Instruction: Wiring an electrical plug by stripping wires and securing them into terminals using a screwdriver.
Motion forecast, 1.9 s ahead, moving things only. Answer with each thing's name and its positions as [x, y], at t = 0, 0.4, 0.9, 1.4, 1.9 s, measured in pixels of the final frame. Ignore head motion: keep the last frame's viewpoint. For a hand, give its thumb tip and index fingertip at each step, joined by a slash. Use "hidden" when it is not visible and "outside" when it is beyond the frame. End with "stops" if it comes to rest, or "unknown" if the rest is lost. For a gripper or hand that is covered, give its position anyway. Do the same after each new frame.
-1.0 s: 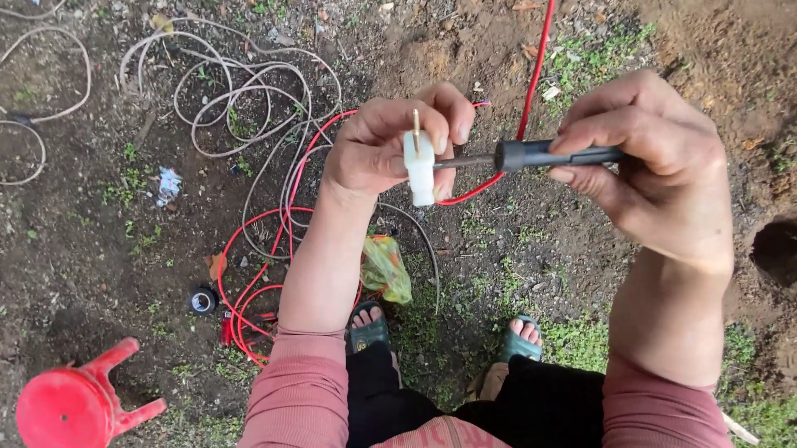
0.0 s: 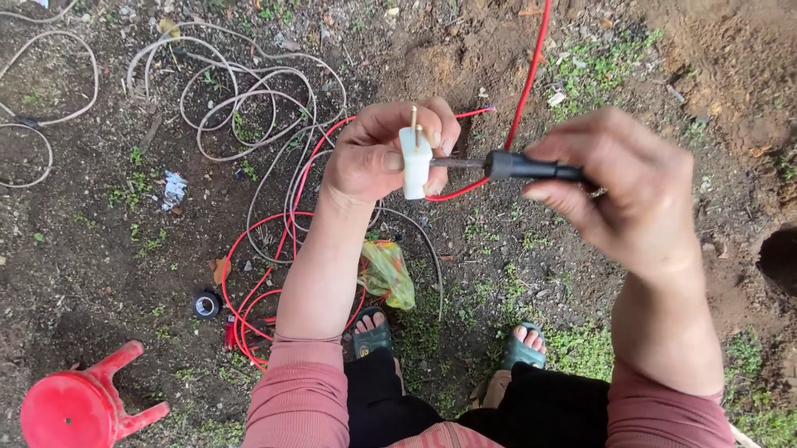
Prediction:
white electrical plug: [415, 161] [424, 202] [517, 248] hidden hidden
black-handled screwdriver: [517, 167] [512, 205] [590, 250] hidden hidden
red power cord: [522, 105] [525, 89] [612, 30] hidden hidden
left hand: [401, 160]/[433, 144] [414, 197]/[444, 195] [496, 252]/[532, 237] unknown
right hand: [528, 175]/[540, 153] [524, 217]/[519, 200] [585, 265]/[598, 213] unknown

